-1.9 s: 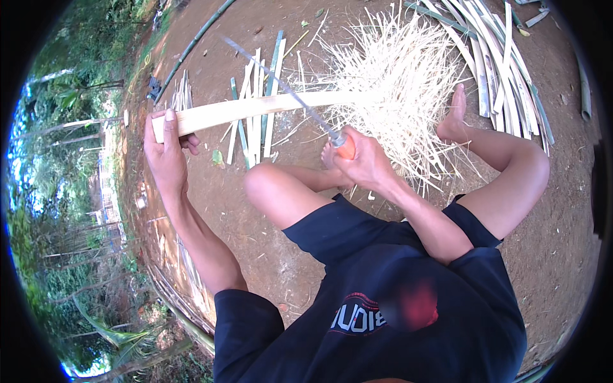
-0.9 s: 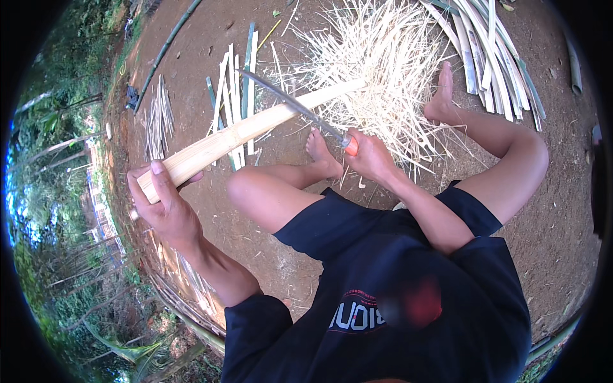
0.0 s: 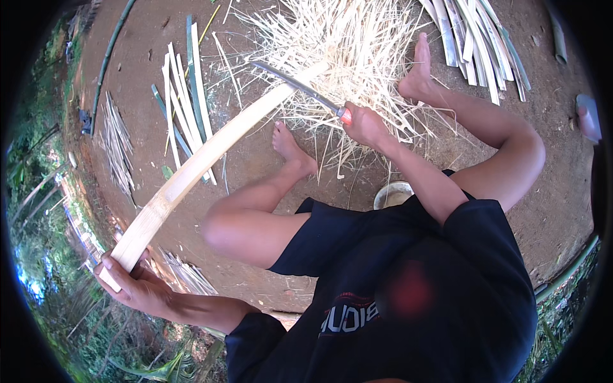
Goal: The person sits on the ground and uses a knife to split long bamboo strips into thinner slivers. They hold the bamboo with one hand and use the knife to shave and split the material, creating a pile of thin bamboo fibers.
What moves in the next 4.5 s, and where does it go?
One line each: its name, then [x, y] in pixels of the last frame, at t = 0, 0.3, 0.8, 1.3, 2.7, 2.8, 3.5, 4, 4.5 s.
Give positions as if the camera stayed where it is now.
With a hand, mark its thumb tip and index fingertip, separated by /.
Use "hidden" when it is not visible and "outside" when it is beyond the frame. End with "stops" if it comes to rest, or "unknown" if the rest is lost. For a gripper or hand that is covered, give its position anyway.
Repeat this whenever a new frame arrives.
machete with orange handle: [313, 95] [339, 87] [337, 87] [186, 285] [283, 173] [291, 163] [361, 103] [417, 258] [417, 258]
long bamboo slat with green back: [218, 144] [219, 137] [170, 179] [188, 243] [223, 227] [223, 224] [211, 182] [205, 200] [214, 229]
left hand: [103, 261]/[109, 256] [100, 252]/[105, 245] [101, 265]/[85, 246] [149, 310]/[113, 292] [177, 315]/[145, 308] [176, 315]/[144, 307] [140, 294]/[122, 284] [139, 302]/[122, 293] [135, 311]/[108, 293]
right hand: [350, 121]/[352, 112] [369, 114]/[370, 106] [356, 117]/[356, 111] [286, 244]/[275, 223] [341, 189]/[340, 176] [344, 182]/[344, 169] [378, 131]/[383, 123] [275, 141]/[264, 107] [322, 152]/[325, 155]

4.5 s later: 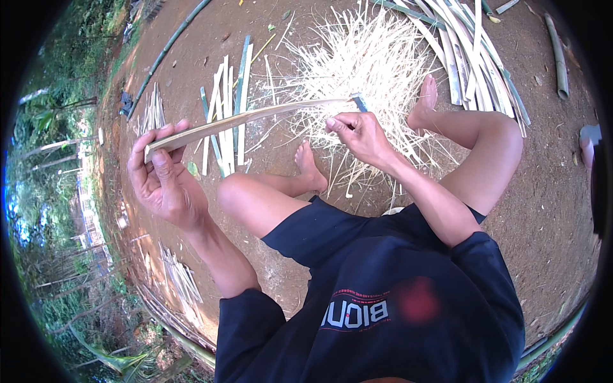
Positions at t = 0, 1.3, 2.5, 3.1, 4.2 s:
long bamboo slat with green back: [251, 116] [423, 15] [338, 33] [455, 9] hidden
left hand: [155, 154]/[147, 130] [307, 76]/[286, 48] [319, 111]/[348, 133] [251, 95]/[272, 91] [283, 184]/[296, 177]
right hand: [331, 122]/[333, 131] [398, 32]/[390, 43] [330, 85]/[326, 92] [474, 66]/[471, 80] [329, 64]/[340, 70]

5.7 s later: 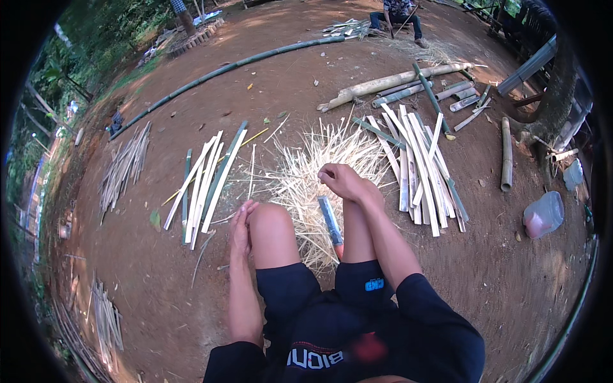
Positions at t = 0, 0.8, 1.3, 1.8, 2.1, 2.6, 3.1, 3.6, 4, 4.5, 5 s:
left hand: [244, 206]/[253, 201] [259, 217]/[267, 215] [264, 222]/[272, 221] [262, 232]/[271, 230] [264, 235]/[273, 234] [265, 238]/[274, 236] [276, 230]/[286, 229] [261, 218]/[272, 216] [289, 196]/[288, 185] [254, 219]/[270, 226] [296, 257]/[295, 232]
right hand: [321, 175]/[322, 176] [322, 174]/[322, 175] [327, 172]/[326, 172] [326, 172]/[325, 172] [327, 171]/[326, 173] [351, 156]/[345, 158] [384, 215]/[385, 215] [360, 205]/[361, 192] [383, 218]/[385, 213] [338, 190]/[326, 190] [348, 224]/[353, 218]

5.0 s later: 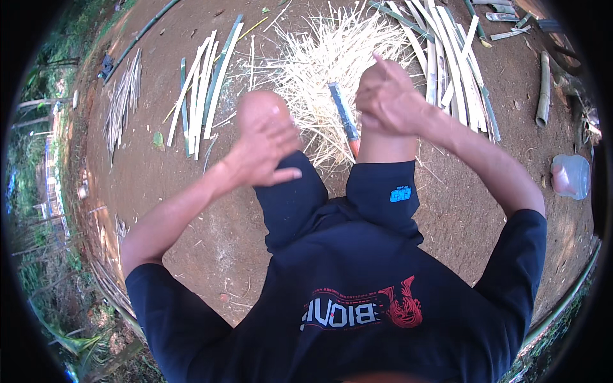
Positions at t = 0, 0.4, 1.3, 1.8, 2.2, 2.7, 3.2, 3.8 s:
left hand: [301, 157]/[300, 125] [306, 183]/[318, 151] [293, 207]/[274, 174] [232, 122]/[260, 109] [316, 121]/[310, 101] [268, 89]/[266, 78] [248, 127]/[247, 106] [272, 129]/[271, 120]
right hand: [369, 118]/[375, 110] [376, 184]/[368, 164] [344, 30]/[347, 12] [412, 76]/[411, 74] [418, 90]/[417, 88] [453, 113]/[451, 105] [465, 129]/[470, 126] [453, 134]/[458, 137]

